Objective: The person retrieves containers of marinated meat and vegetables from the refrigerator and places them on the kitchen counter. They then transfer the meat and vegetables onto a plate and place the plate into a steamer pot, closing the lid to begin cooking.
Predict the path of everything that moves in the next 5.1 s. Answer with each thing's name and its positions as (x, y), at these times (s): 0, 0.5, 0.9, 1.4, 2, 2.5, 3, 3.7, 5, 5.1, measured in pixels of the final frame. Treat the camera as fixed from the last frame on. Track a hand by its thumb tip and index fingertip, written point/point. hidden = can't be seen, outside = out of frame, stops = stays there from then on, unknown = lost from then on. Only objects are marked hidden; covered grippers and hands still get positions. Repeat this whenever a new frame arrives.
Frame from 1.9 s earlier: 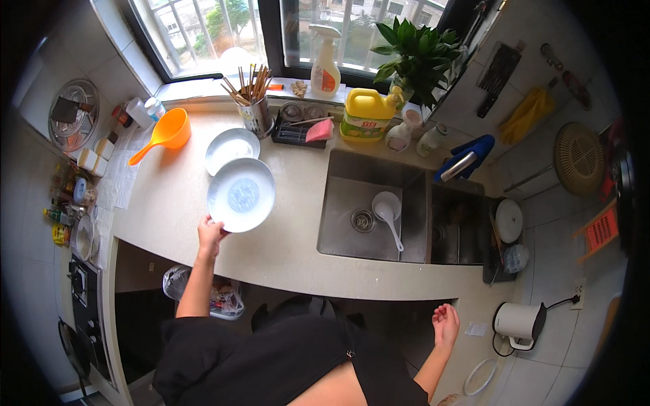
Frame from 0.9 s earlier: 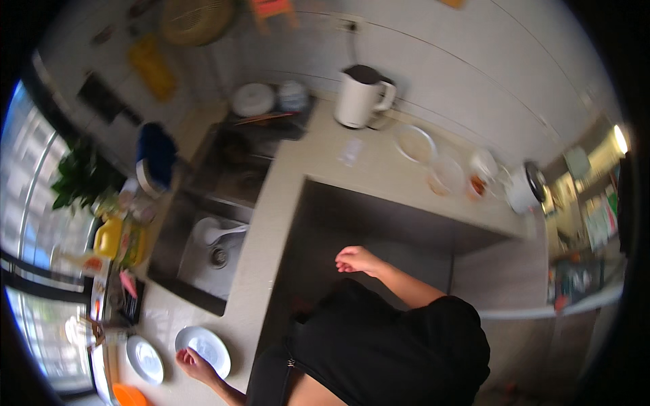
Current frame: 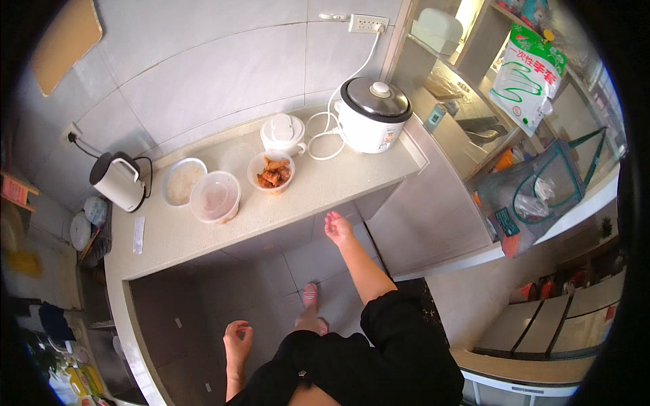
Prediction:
gray cabinet door: (364, 201) (346, 215) (371, 227) (409, 231) (411, 230) (373, 225) (371, 207) hidden hidden hidden
left hand: (248, 329)/(245, 323) (279, 280)/(277, 275) (314, 275)/(313, 271) (346, 221)/(346, 220) (343, 222)/(344, 222) (312, 278)/(312, 278) (291, 331)/(290, 330) (242, 391)/(240, 388) outside outside
right hand: (330, 222)/(332, 211) (323, 215)/(324, 208) (361, 249)/(360, 254) (438, 258)/(438, 261) (451, 258)/(451, 258) (366, 246)/(363, 250) (342, 210)/(339, 200) (141, 269)/(144, 271) unknown

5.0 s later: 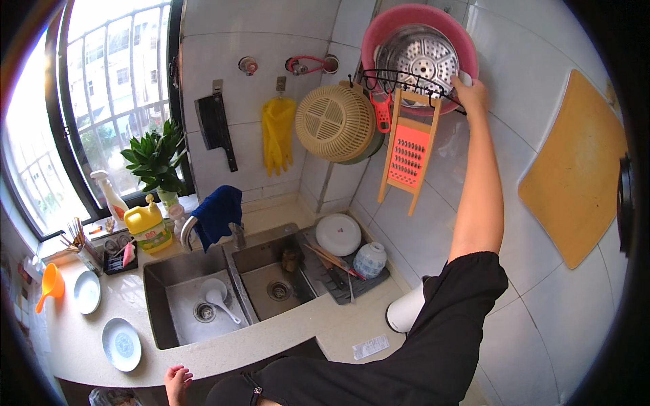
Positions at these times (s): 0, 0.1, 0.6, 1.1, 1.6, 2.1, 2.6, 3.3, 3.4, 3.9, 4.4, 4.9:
perforated steel steamer tray: (417, 63) (419, 52) (385, 117) (333, 352) (308, 353) (342, 357) (370, 358) stops
small clear plastic packet: (371, 347) (371, 347) (371, 347) (371, 347) (371, 347) (391, 355) (399, 387) stops
left hand: (183, 370)/(181, 366) (184, 368)/(182, 365) (192, 358)/(192, 355) (213, 376)/(215, 375) (275, 367)/(282, 364) (308, 370)/(313, 366) (341, 364)/(336, 360) (283, 379)/(281, 374) (272, 383)/(272, 379) (275, 384)/(276, 382) stops
right hand: (451, 76)/(463, 80) (449, 69)/(466, 69) (450, 138)/(450, 143) (348, 379)/(347, 383) (335, 375)/(325, 375) (389, 356)/(393, 351) (398, 383)/(397, 383) (409, 333)/(413, 327) (410, 336)/(413, 328) (411, 338)/(409, 333) (410, 327)/(405, 321) (420, 326)/(417, 324)

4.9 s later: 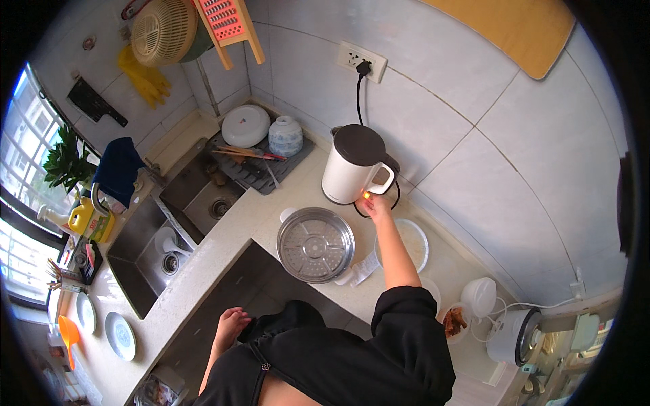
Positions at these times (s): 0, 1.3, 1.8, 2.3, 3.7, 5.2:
perforated steel steamer tray: (316, 245) (316, 245) (316, 245) (316, 245) (316, 245) (221, 242)
left hand: (238, 311)/(242, 309) (233, 322)/(236, 319) (234, 326)/(236, 323) (238, 282)/(241, 279) (246, 266)/(249, 265) (180, 341)/(182, 337)
right hand: (371, 192)/(368, 190) (403, 165)/(406, 166) (403, 161)/(391, 163) (399, 162)/(392, 164) (362, 202)/(363, 199) (227, 280)/(224, 275)

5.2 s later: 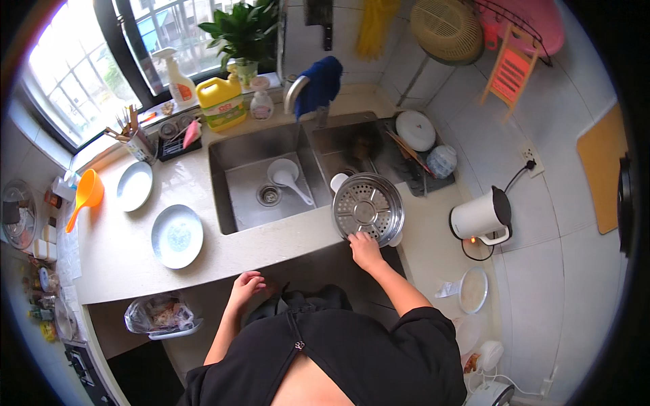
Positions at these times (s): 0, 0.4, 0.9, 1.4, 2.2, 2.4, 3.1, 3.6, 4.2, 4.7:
blue-patterned white plate: (177, 236) (177, 236) (177, 236) (175, 236) (393, 252) (416, 256) (434, 254) stops
perforated steel steamer tray: (368, 210) (348, 210) (340, 211) stops
clear plastic tub for marinated meat: (471, 362) (471, 362) (471, 362) (471, 362) (471, 362) (471, 362) (468, 365) (483, 302) (406, 228) (399, 200)
metal spoon: (424, 183) (424, 183) (424, 183) (424, 183) (424, 183) (424, 183) (424, 183) (424, 183) (424, 183) (440, 176)
left hand: (259, 278)/(260, 274) (221, 279)/(223, 275) (192, 272)/(197, 272) (178, 263)/(183, 257) (353, 261)/(356, 260) (384, 261)/(385, 261) (406, 261)/(399, 267) (452, 260)/(451, 278) (392, 209)/(407, 216) (379, 181)/(396, 190)
right hand: (352, 245)/(351, 239) (335, 244)/(335, 237) (325, 246)/(330, 236) (336, 260)/(340, 264) (395, 317)/(394, 317) (417, 339)/(414, 340) (457, 375)/(457, 375) (481, 331)/(489, 318) (430, 207)/(429, 207) (433, 189)/(432, 191)

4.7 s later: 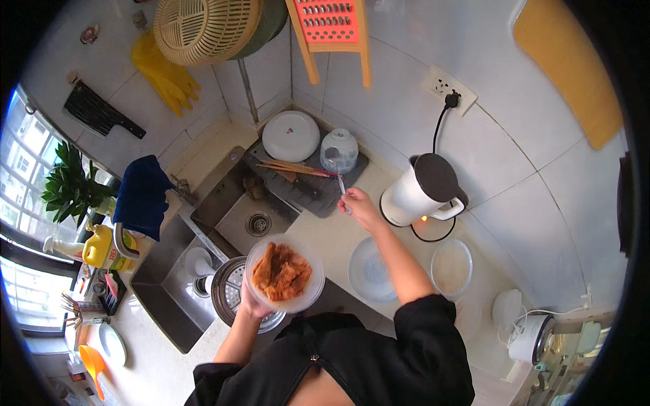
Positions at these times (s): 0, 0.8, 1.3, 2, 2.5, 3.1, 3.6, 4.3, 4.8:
clear plastic tub for marinated meat: (284, 273) (371, 284) (369, 262) (368, 260) (359, 254) (350, 252) (340, 248) (322, 253) (322, 261)
metal spoon: (340, 181) (383, 274) (369, 245) (393, 258) (393, 260) (393, 270) (398, 274) (406, 281) (383, 287)
left hand: (256, 259)/(283, 251) (338, 260)/(364, 260) (344, 241)/(360, 245) (368, 246)/(362, 238) (364, 240)/(345, 224) (350, 239)/(339, 225) (324, 231)/(334, 234) (289, 239)/(314, 235) (287, 250)/(312, 245)
right hand: (342, 198)/(342, 200) (414, 292)/(404, 280) (388, 253)/(378, 249) (406, 270)/(400, 262) (402, 271)/(397, 262) (412, 284)/(407, 278) (404, 269)/(402, 268) (418, 291)/(409, 285) (398, 298)/(392, 293)

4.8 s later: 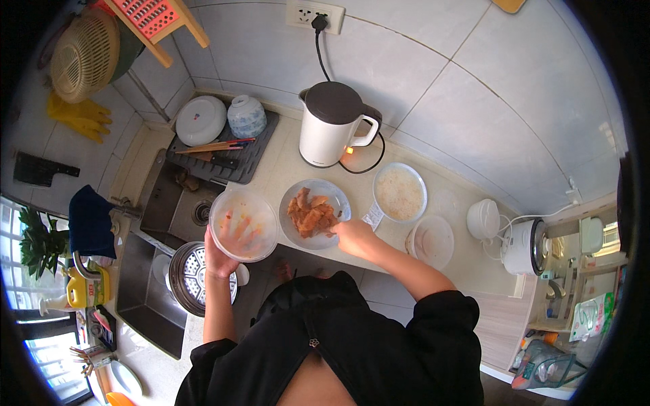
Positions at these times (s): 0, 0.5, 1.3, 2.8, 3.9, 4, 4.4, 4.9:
clear plastic tub for marinated meat: (244, 223) (241, 231) (241, 235) (243, 236) (265, 216) (268, 211) (272, 212) (290, 199)
metal spoon: (325, 232) (338, 221) (340, 221) (319, 204) (295, 199) (277, 196) (280, 227) (300, 199)
left hand: (210, 224)/(232, 211) (207, 232)/(228, 220) (207, 237)/(228, 225) (209, 238)/(230, 225) (224, 210)/(256, 187) (227, 204)/(261, 182) (237, 197)/(270, 179) (258, 175)/(278, 162)
right hand: (344, 239)/(337, 236) (364, 234)/(352, 226) (360, 235)/(348, 225) (341, 215)/(332, 204) (331, 228)/(317, 206) (325, 234)/(310, 210) (323, 240)/(304, 224) (336, 216)/(323, 205)

